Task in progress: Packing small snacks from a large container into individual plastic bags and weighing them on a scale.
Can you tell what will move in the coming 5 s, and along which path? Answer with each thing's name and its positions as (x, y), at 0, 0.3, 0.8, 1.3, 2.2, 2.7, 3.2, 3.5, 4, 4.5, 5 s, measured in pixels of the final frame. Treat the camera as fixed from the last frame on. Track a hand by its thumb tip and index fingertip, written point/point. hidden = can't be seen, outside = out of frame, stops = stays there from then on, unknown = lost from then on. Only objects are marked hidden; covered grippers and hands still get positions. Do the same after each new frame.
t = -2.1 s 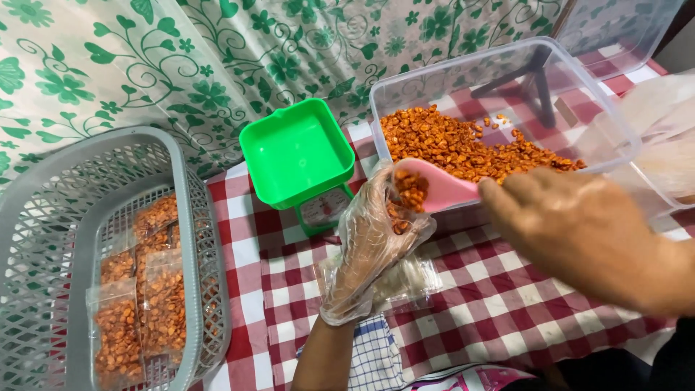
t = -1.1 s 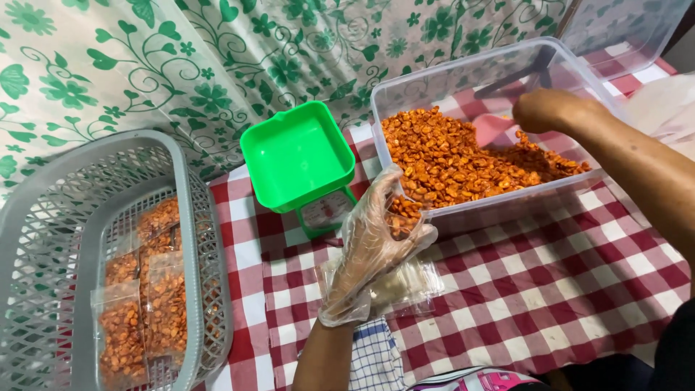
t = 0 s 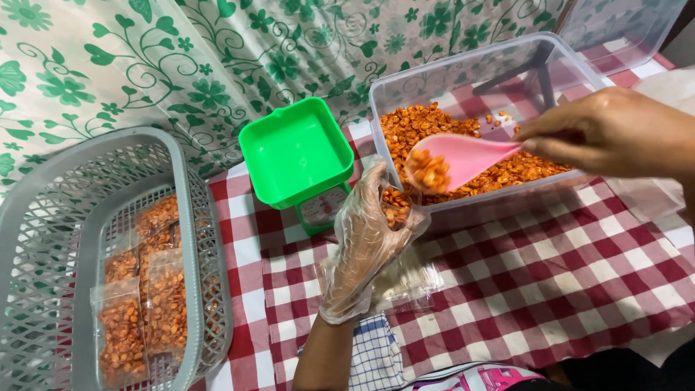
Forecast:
pink plastic scoop: (470, 155) (444, 177) (468, 126) (527, 137) (514, 143) stops
small clear bag of snacks: (395, 210) (397, 208) (394, 201) (385, 199) (393, 200) (424, 188) (409, 189) (403, 189) (394, 185) (382, 191) (372, 215)
left hand: (416, 212)/(385, 164) (424, 210)/(383, 161) (424, 211)/(385, 161) (410, 219)/(383, 160) (428, 225)/(360, 148) (432, 246)/(385, 157) (418, 241)/(398, 171) (409, 223)/(383, 159) (398, 222)/(369, 161) (393, 212)/(337, 154) (416, 228)/(327, 157)
right hand: (532, 152)/(515, 139) (513, 182)/(500, 177) (515, 158)/(524, 132) (561, 130)/(560, 138) (408, 204)/(406, 204) (457, 160)/(454, 156) (427, 171)/(445, 88) (416, 179)/(424, 102) (407, 195)/(405, 115) (399, 195)/(389, 136) (410, 246)/(369, 179)

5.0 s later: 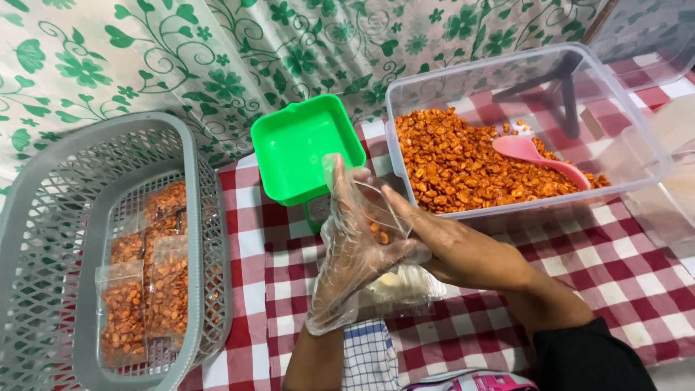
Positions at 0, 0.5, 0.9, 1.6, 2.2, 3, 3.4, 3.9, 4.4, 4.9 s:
pink plastic scoop: (532, 154) (517, 140) (534, 147) (526, 123) (507, 113) (467, 179) (449, 183) (540, 122) (511, 132) (527, 114)
small clear bag of snacks: (380, 220) (401, 224) (410, 227) (409, 228) (407, 230) (403, 232) (398, 226) (384, 232) (391, 228) (398, 217)
left hand: (425, 238)/(338, 157) (429, 235)/(388, 160) (431, 240)/(399, 165) (433, 244)/(401, 164) (431, 240)/(400, 165) (436, 231)/(392, 161) (433, 227)/(391, 155) (387, 227)/(377, 152) (404, 228)/(376, 152) (428, 228)/(388, 155)
right hand: (416, 254)/(380, 183) (516, 150)/(516, 128) (581, 153)/(586, 165) (569, 114)/(566, 130) (552, 119)/(536, 112) (552, 201)/(520, 169) (521, 216)/(503, 181) (582, 114)/(589, 140) (533, 126)/(526, 129) (583, 120)/(567, 111)

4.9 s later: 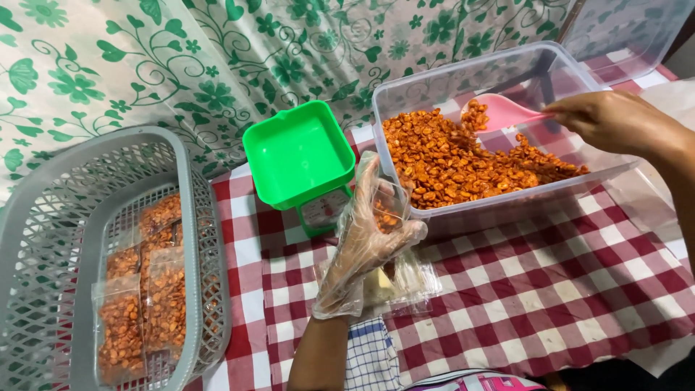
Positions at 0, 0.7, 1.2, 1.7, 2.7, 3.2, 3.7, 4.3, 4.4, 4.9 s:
pink plastic scoop: (507, 113) (444, 169) (499, 106) (516, 153) stops
small clear bag of snacks: (388, 215) (397, 217) (382, 213) (372, 230) (369, 198) (368, 187) (296, 172) (301, 181) stops
left hand: (418, 225)/(375, 157) (422, 214)/(373, 154) (413, 219)/(365, 149) (367, 222)/(344, 146) (383, 233)/(354, 169) (361, 223)/(332, 173) (282, 202)/(239, 171) (283, 202)/(270, 173) (283, 201)/(268, 172) (280, 191)/(276, 190)
right hand: (560, 116)/(545, 109) (532, 191)/(498, 162) (551, 123)/(555, 118) (519, 147)/(530, 153) (377, 223)/(375, 163) (384, 204)/(377, 167) (309, 170)/(300, 157) (354, 187)/(320, 151) (354, 186)/(320, 153) (340, 180)/(323, 174)

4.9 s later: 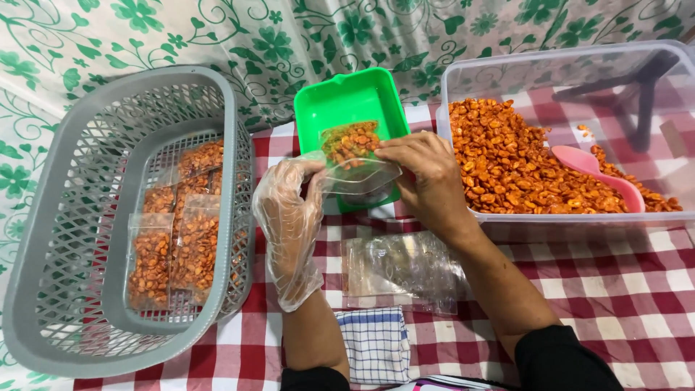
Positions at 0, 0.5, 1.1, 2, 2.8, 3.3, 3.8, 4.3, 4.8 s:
small clear bag of snacks: (356, 157) (389, 190) (458, 165) (585, 115) (573, 119) (606, 98) (479, 159) (427, 173) (384, 181)
left hand: (329, 166)/(325, 165) (390, 209)/(361, 153) (438, 217)/(408, 137) (399, 219)/(372, 147) (390, 216)/(362, 147) (390, 213)/(363, 145) (412, 217)/(378, 144) (417, 223)/(380, 142) (363, 167)/(331, 153)
right hand: (393, 165)/(377, 156) (421, 194)/(426, 172) (455, 200)/(459, 159) (620, 123)/(639, 126) (621, 117)/(628, 122) (597, 143)/(604, 113) (468, 196)/(461, 158) (424, 213)/(416, 175) (380, 179)/(379, 144)

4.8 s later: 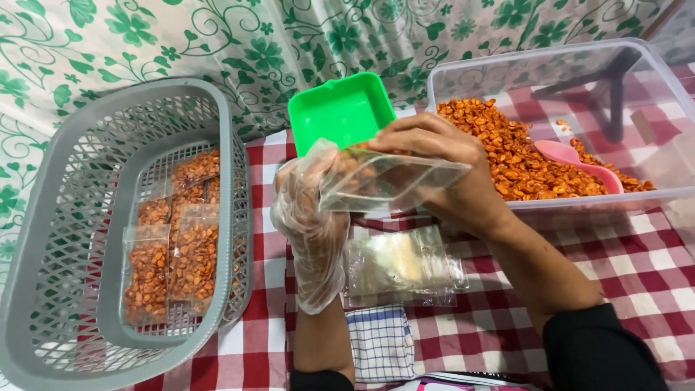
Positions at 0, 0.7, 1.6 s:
small clear bag of snacks: (380, 177) (354, 159) (353, 159)
left hand: (359, 166)/(328, 153) (338, 177)/(322, 147) (337, 182)/(323, 150)
right hand: (376, 176)/(374, 142) (391, 174)/(369, 129) (394, 169)/(374, 140)

